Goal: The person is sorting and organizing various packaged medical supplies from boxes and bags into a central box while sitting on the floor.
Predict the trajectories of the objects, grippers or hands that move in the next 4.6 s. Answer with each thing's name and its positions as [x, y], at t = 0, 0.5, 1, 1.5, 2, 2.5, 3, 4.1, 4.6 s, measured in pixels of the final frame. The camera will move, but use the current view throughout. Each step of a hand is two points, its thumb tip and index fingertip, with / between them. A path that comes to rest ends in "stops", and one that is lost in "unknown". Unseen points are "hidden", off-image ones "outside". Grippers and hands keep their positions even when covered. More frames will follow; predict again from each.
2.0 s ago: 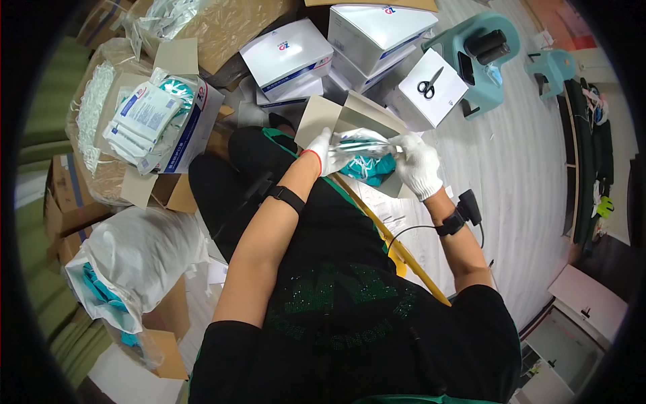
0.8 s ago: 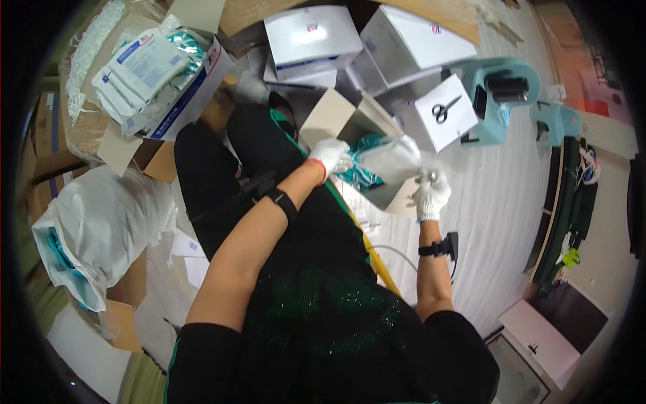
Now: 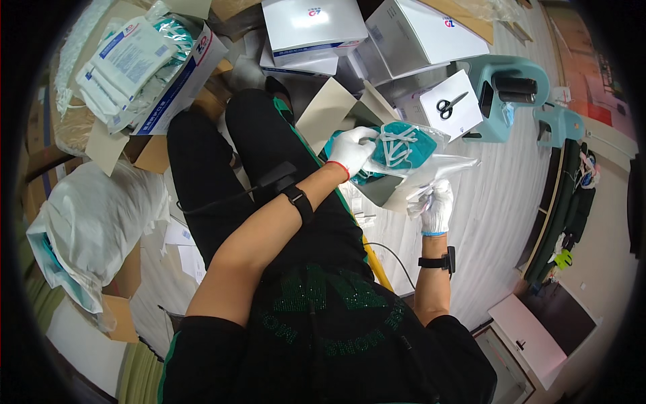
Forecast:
bunch of plastic mask packets: [429, 170] [423, 173] [444, 159] [518, 35] hidden hidden hidden hidden hidden
teal mask with white straps: [404, 145] [402, 156] [384, 138] [366, 148] [349, 134] hidden hidden hidden hidden
stack of plastic mask packets: [127, 61] [127, 61] [127, 61] [127, 61] [127, 61] [128, 70] [138, 45] [277, 187] [314, 178]
left hand: [373, 142]/[377, 133] [381, 151]/[375, 134] [367, 138]/[365, 132] [354, 151]/[346, 148] [325, 128]/[326, 121] [95, 90]/[80, 113] [137, 48]/[113, 57] [280, 140]/[272, 149] [275, 122]/[289, 141]
right hand: [436, 182]/[437, 182] [430, 184]/[432, 184] [465, 181]/[463, 183] [521, 63]/[513, 66] outside [186, 39]/[191, 21] [154, 65]/[169, 34] [266, 106]/[275, 110] [408, 85]/[393, 90]

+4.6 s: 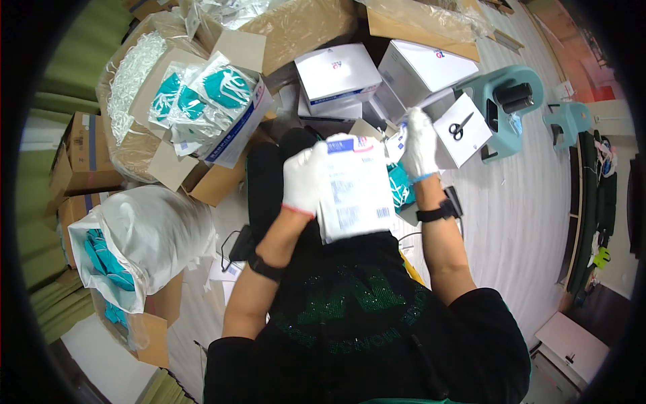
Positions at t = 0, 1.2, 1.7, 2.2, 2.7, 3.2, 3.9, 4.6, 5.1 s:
stack of plastic mask packets: [355, 188] [403, 176] [400, 175] [408, 177] [411, 178] [414, 186] [470, 40] hidden hidden
left hand: [323, 144]/[333, 159] [380, 167]/[385, 169] [372, 164]/[375, 161] [363, 154]/[374, 170] [364, 159]/[375, 173] [372, 161]/[378, 173] [386, 172]/[390, 182] [242, 114]/[236, 113] [216, 77]/[210, 80]
right hand: [415, 110]/[406, 117] [430, 188]/[435, 162] [420, 195]/[425, 179] [436, 186]/[436, 183] [442, 189]/[442, 187] [446, 193]/[445, 192] [468, 75]/[466, 82] outside [360, 95]/[355, 92]

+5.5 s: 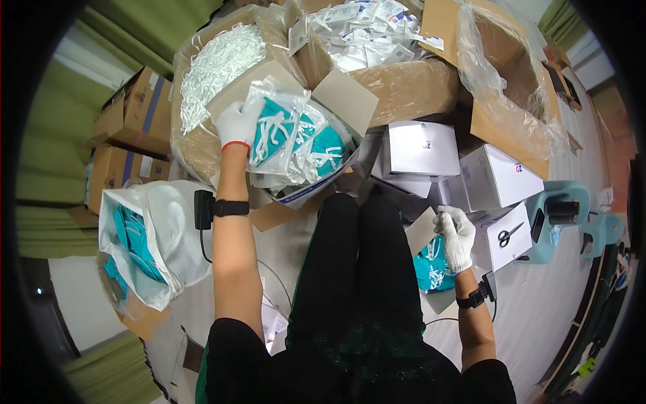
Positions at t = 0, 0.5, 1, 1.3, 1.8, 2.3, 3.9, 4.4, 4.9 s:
stack of plastic mask packets: [275, 131] [280, 139] [335, 193] [352, 216] [386, 239] [385, 274] [449, 278] [487, 256] [557, 124]
left hand: [261, 102]/[249, 109] [276, 111]/[264, 110] [330, 161]/[326, 158] [363, 186]/[337, 178] [372, 243]/[374, 235] [413, 260]/[409, 258] [421, 234]/[417, 246] [431, 244]/[431, 253] [429, 255]/[434, 261]
right hand: [446, 215]/[441, 210] [426, 212]/[421, 207] [408, 176]/[406, 153] [391, 206]/[391, 214] [403, 241]/[410, 229] [414, 221]/[412, 227] [469, 292]/[468, 284] [498, 276]/[494, 273] [545, 146]/[542, 150]

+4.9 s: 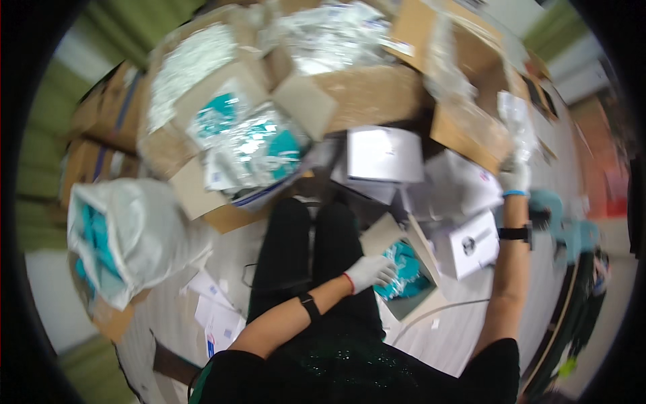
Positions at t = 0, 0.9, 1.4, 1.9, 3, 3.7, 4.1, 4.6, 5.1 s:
plastic packet of teal masks: [216, 114] [203, 91] [346, 230] [374, 293] [408, 275] [440, 234] [487, 89] hidden hidden
left hand: [381, 260]/[388, 266] [186, 109]/[183, 108] [330, 232]/[335, 241] [396, 282]/[382, 279] [375, 247]/[379, 268] [341, 245]/[345, 256] [312, 251]/[315, 255] [265, 149]/[254, 133] [241, 154]/[238, 142]
right hand: [503, 145]/[500, 150] [421, 153]/[427, 133] [376, 238]/[379, 223] [400, 264]/[395, 262] [429, 292]/[427, 290] [460, 260]/[453, 256] [506, 104]/[495, 104] [454, 168]/[455, 161] [442, 216]/[440, 210]

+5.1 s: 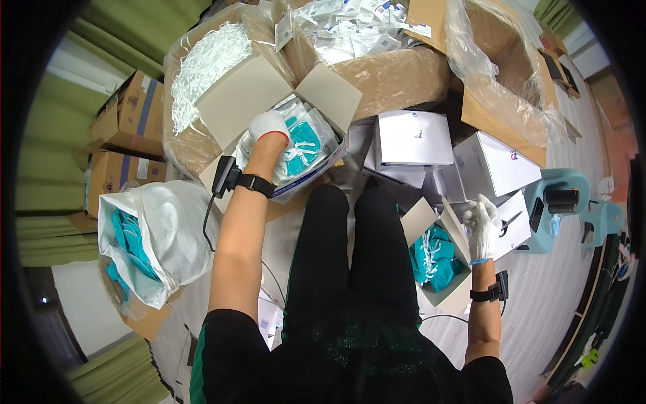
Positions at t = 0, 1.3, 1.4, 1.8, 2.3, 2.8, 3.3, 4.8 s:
stack of plastic mask packets: [301, 145] [362, 254] [362, 257] [373, 284] [422, 312] [429, 271] [436, 266] [473, 276]
left hand: [279, 141]/[275, 129] [357, 233]/[381, 240] [362, 238]/[394, 246] [396, 259]/[382, 239] [421, 295]/[417, 291] [421, 236]/[421, 242] [408, 245]/[421, 249] [445, 264]/[449, 260]
right hand: [482, 202]/[480, 196] [400, 246]/[414, 195] [398, 245]/[398, 221] [391, 230]/[393, 233] [472, 223]/[471, 229] [445, 303]/[468, 276] [461, 291]/[462, 281] [485, 296]/[478, 300]

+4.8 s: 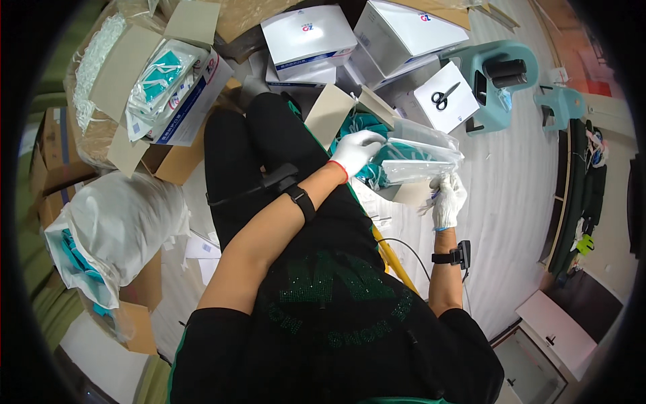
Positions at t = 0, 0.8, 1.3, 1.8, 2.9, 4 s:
stack of plastic mask packets: [422, 154] [442, 148] [485, 110] [499, 23] hidden hidden
teal mask with white straps: [402, 154] [410, 142] [399, 138] [380, 142] [342, 132] hidden
stack of plastic mask packets: [160, 77] [160, 77] [160, 77] [160, 77] [164, 72] [229, 166]
left hand: [380, 145]/[384, 140] [403, 148]/[395, 141] [381, 141]/[375, 137] [369, 150]/[362, 142] [181, 83]/[155, 63] [219, 150]/[226, 131]
right hand: [444, 174]/[438, 180] [458, 167]/[452, 173] [497, 130]/[492, 130] [513, 52]/[510, 55] outside [225, 122]/[224, 101]

